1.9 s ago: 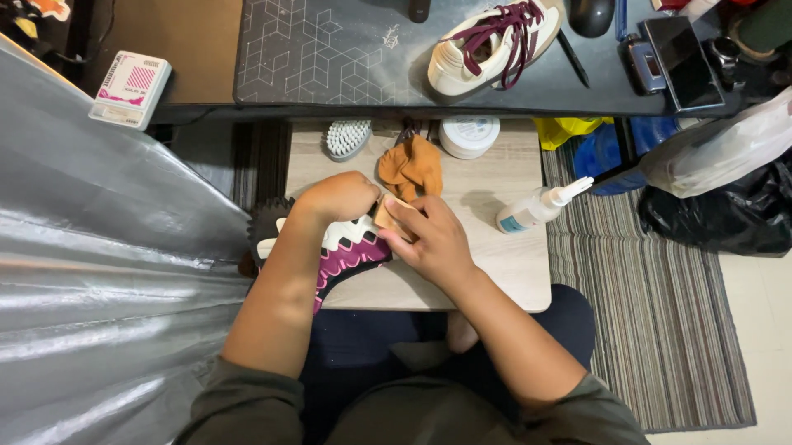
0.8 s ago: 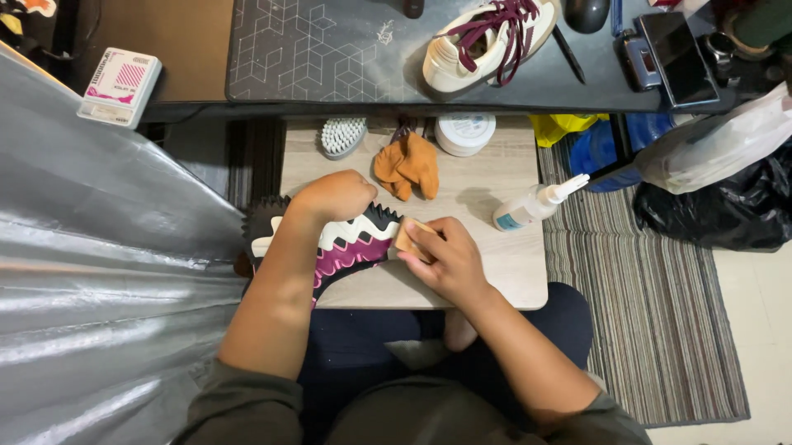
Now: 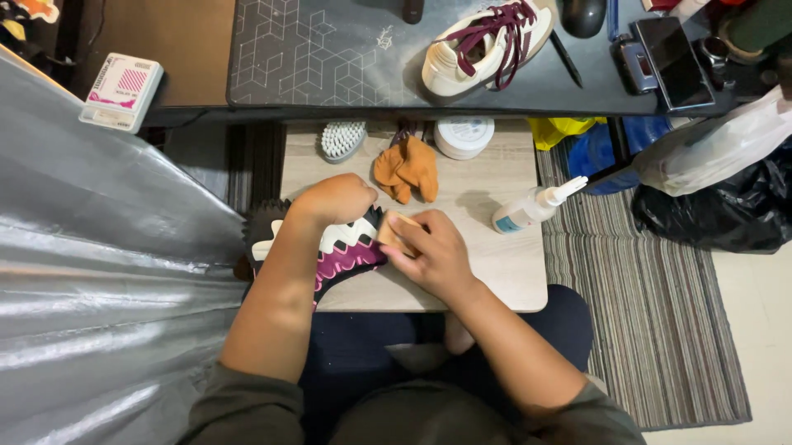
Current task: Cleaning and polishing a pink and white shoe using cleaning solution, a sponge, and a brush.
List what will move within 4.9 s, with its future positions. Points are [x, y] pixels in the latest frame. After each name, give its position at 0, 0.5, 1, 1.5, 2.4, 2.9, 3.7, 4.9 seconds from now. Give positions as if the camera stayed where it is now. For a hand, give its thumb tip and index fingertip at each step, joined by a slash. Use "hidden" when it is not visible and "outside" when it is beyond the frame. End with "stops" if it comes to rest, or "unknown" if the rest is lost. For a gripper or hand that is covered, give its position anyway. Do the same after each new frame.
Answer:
wooden block brush: [397, 232] [413, 249] [404, 243] [390, 229] [402, 245] [389, 242] [387, 232] [409, 256]
right hand: [384, 247]/[390, 222] [405, 262]/[411, 236] [394, 259]/[399, 233] [379, 241]/[384, 217] [391, 259]/[396, 232] [378, 256]/[383, 232] [376, 246]/[379, 222] [397, 268]/[402, 243]

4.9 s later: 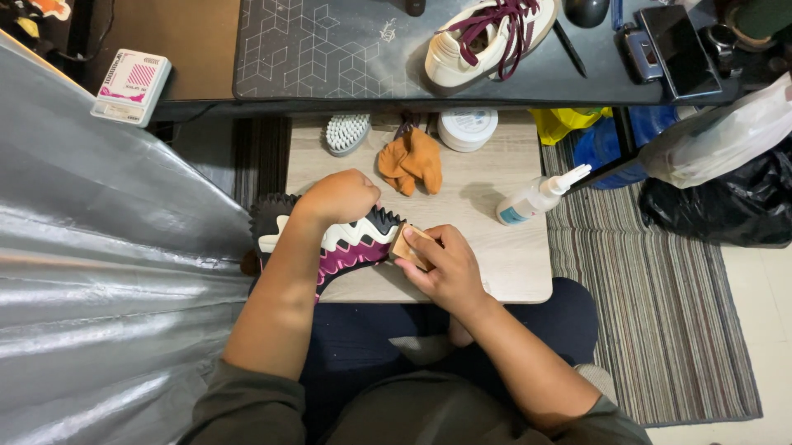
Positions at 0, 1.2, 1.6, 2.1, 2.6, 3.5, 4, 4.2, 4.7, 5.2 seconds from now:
wooden block brush: [412, 246] [417, 245] [399, 236] [386, 238] [421, 250] [428, 254] [428, 253] [428, 253] [419, 243] [415, 243]
right hand: [400, 259]/[405, 233] [407, 259]/[412, 233] [393, 252]/[394, 229] [376, 253]/[379, 231] [409, 263]/[414, 239] [417, 266]/[422, 242] [416, 264]/[423, 241] [415, 264]/[421, 240] [409, 254]/[414, 232] [404, 254]/[410, 230]

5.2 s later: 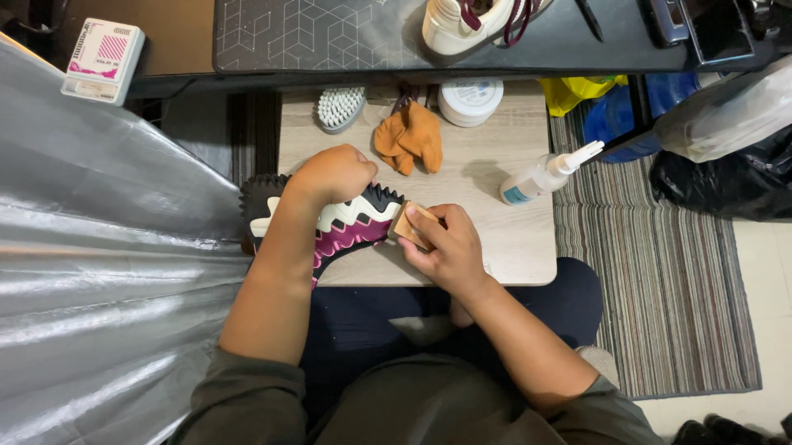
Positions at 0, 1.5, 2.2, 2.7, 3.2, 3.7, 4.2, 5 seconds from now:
wooden block brush: [415, 225] [379, 210] [396, 214] [417, 226] [390, 217] [408, 233] [395, 224] [405, 220]
right hand: [404, 237]/[410, 211] [368, 225]/[370, 200] [384, 228]/[389, 201] [407, 240]/[411, 215] [378, 232]/[380, 208] [401, 246]/[403, 223] [386, 237]/[388, 214] [394, 233]/[398, 209]

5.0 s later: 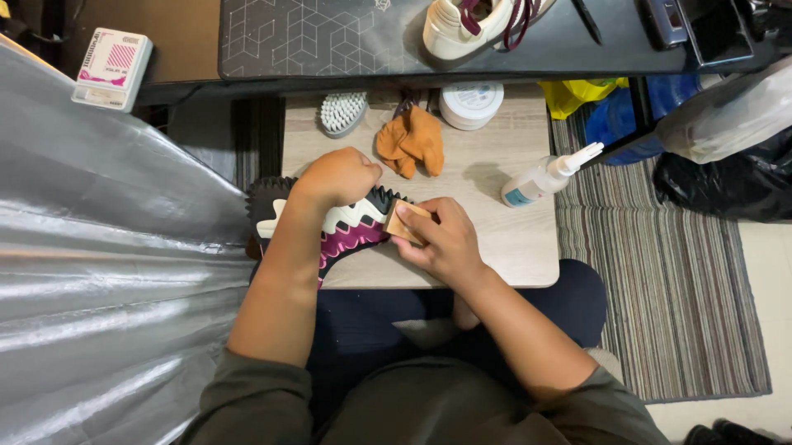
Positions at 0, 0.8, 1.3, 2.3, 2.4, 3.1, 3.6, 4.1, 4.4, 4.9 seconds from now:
wooden block brush: [407, 222] [396, 225] [400, 218] [389, 209] [389, 208] [417, 239] [387, 211] [403, 221] stops
right hand: [397, 235]/[400, 211] [388, 240]/[389, 218] [387, 233]/[391, 208] [377, 221]/[380, 198] [378, 221]/[381, 197] [407, 252]/[410, 227] [376, 225]/[380, 202] [391, 234]/[394, 211] [382, 230]/[385, 208] [386, 229]/[389, 205]

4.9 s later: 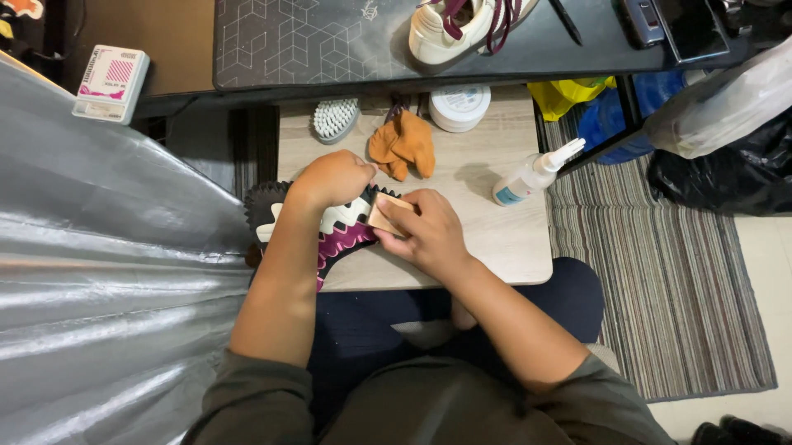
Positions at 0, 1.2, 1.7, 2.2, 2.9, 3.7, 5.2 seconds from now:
wooden block brush: [390, 215] [402, 229] [397, 218] [451, 241] [431, 255] stops
orange cloth: [402, 146] hidden hidden hidden [399, 143] [429, 204] [364, 201]
left hand: [377, 173]/[369, 193] [379, 174]/[373, 191] [379, 174]/[371, 190] [378, 173]/[370, 191] [367, 180]/[359, 196] [362, 176]/[349, 193] [359, 163]/[348, 182]
right hand: [379, 230]/[382, 207] [412, 248]/[414, 222] [402, 237]/[405, 212] [464, 218]/[450, 220] [409, 178]/[420, 149] [437, 218]/[433, 190] [371, 216]/[362, 201]

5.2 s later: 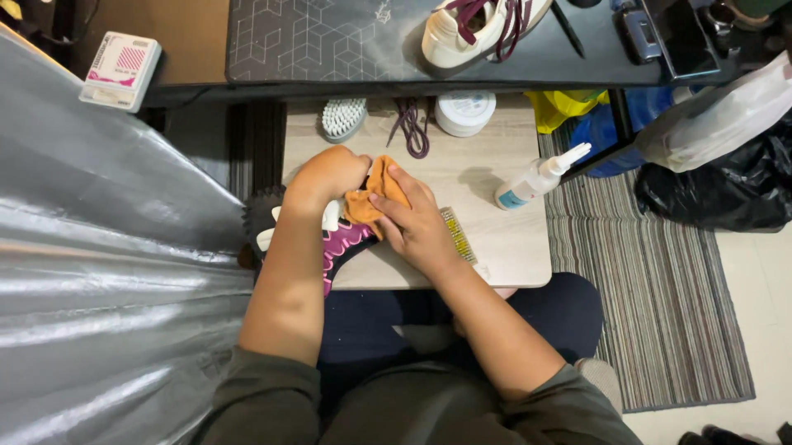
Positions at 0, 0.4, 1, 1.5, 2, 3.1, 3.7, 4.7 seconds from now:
pink and white shoe with black sole: [328, 235] [328, 228] [326, 226] [327, 224] [326, 223] [327, 220] stops
orange cloth: [375, 198] [400, 199] [388, 192] [407, 205] [392, 199] [395, 201] stops
left hand: [368, 161]/[356, 181] [370, 160]/[353, 176] [374, 160]/[357, 179] [371, 157]/[355, 175] [367, 166]/[356, 179] [366, 178]/[359, 182] stops
right hand: [379, 214]/[371, 198] [400, 212]/[399, 194] [388, 210]/[382, 187] [409, 220]/[407, 199] [393, 215]/[390, 191] [397, 215]/[393, 193] [393, 215]/[392, 193] [396, 221]/[395, 200]

